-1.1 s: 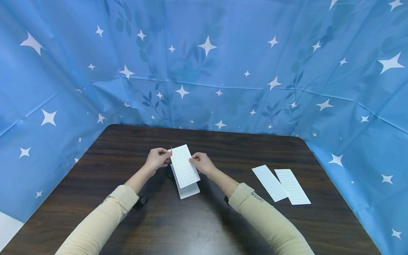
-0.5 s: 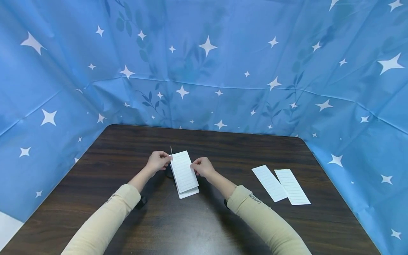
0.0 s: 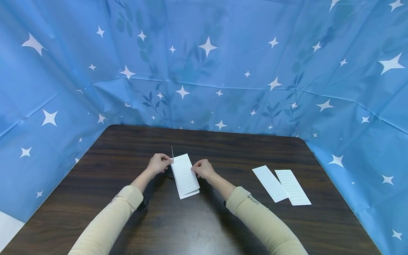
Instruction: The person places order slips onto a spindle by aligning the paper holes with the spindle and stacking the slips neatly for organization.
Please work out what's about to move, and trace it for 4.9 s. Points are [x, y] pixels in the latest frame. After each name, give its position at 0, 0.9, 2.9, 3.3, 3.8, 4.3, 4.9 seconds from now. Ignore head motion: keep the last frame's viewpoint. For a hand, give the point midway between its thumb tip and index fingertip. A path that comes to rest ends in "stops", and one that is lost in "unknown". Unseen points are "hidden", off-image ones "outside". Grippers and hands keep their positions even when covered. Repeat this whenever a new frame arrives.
right hand: [195, 171] [196, 177] [200, 176] [208, 175] [219, 177] [229, 175] [246, 174]

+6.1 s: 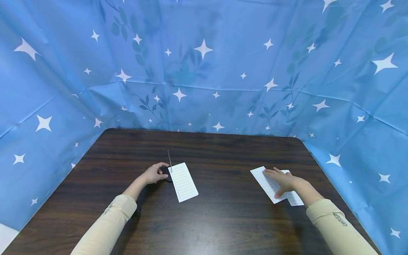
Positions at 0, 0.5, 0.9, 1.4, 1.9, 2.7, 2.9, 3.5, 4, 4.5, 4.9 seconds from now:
white lined order slip: [268, 184] [266, 186] [250, 174] [247, 164] [241, 162] [228, 159] [225, 161] [222, 173] [217, 172] [209, 171] [199, 169]
right hand: [273, 186] [269, 188] [256, 174] [251, 168] [247, 163] [234, 162] [231, 161] [230, 161] [226, 166] [219, 165] [209, 163]

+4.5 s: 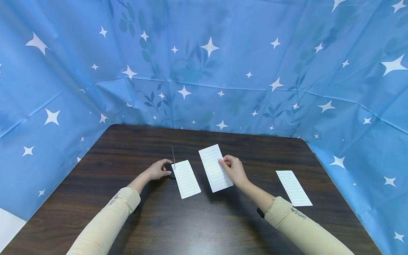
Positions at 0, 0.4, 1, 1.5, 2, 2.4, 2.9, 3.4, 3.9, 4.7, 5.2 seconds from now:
white lined order slip: [215, 168] [206, 166] [191, 160] [186, 157] [185, 158] [184, 157] [184, 157] [184, 157] [184, 161] [185, 170] [185, 174]
left hand: [174, 168] [174, 168] [174, 160] [172, 143] [174, 145] [175, 146] [174, 147] [174, 147] [174, 149] [175, 160] [174, 164]
right hand: [223, 163] [212, 161] [199, 156] [193, 153] [191, 153] [190, 153] [190, 152] [191, 153] [191, 156] [194, 165] [194, 171]

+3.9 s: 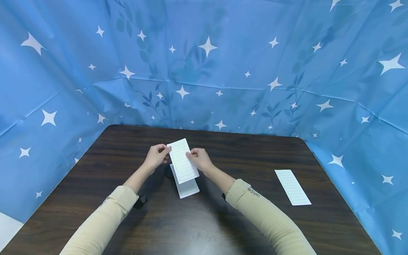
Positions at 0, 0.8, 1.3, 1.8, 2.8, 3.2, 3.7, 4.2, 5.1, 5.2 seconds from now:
white lined order slip: [183, 161] [184, 170] [184, 174] [184, 177] stops
left hand: [173, 150] [173, 160] [173, 164] [173, 167] [174, 167] [172, 165] [171, 167] stops
right hand: [190, 156] [192, 165] [193, 171] [194, 173] [196, 174] [196, 174] [195, 173] [199, 174] [218, 178] [222, 178]

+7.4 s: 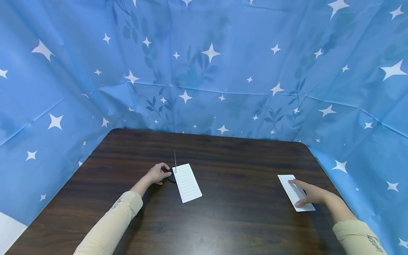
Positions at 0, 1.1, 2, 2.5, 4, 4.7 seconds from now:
white lined order slip: [295, 193] [293, 187] [281, 176] [265, 172] [214, 168] [197, 164]
left hand: [172, 172] [172, 173] [172, 173] [172, 173] [170, 169] [169, 160]
right hand: [297, 194] [298, 181] [291, 174] [274, 170] [221, 165] [204, 161]

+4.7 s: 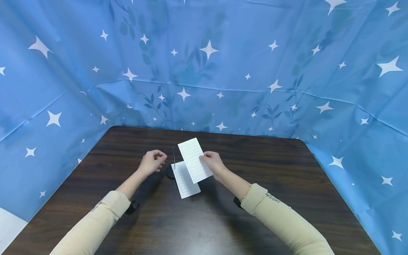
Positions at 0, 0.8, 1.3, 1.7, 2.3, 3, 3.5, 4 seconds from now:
white lined order slip: [195, 160] [186, 156] [184, 156] [184, 156] [184, 157] [183, 159] [184, 167] [185, 173]
left hand: [168, 157] [170, 143] [175, 146] [176, 147] [176, 147] [175, 148] [174, 155] [174, 161]
right hand: [202, 158] [193, 154] [192, 154] [191, 154] [191, 155] [192, 158] [194, 165] [195, 172]

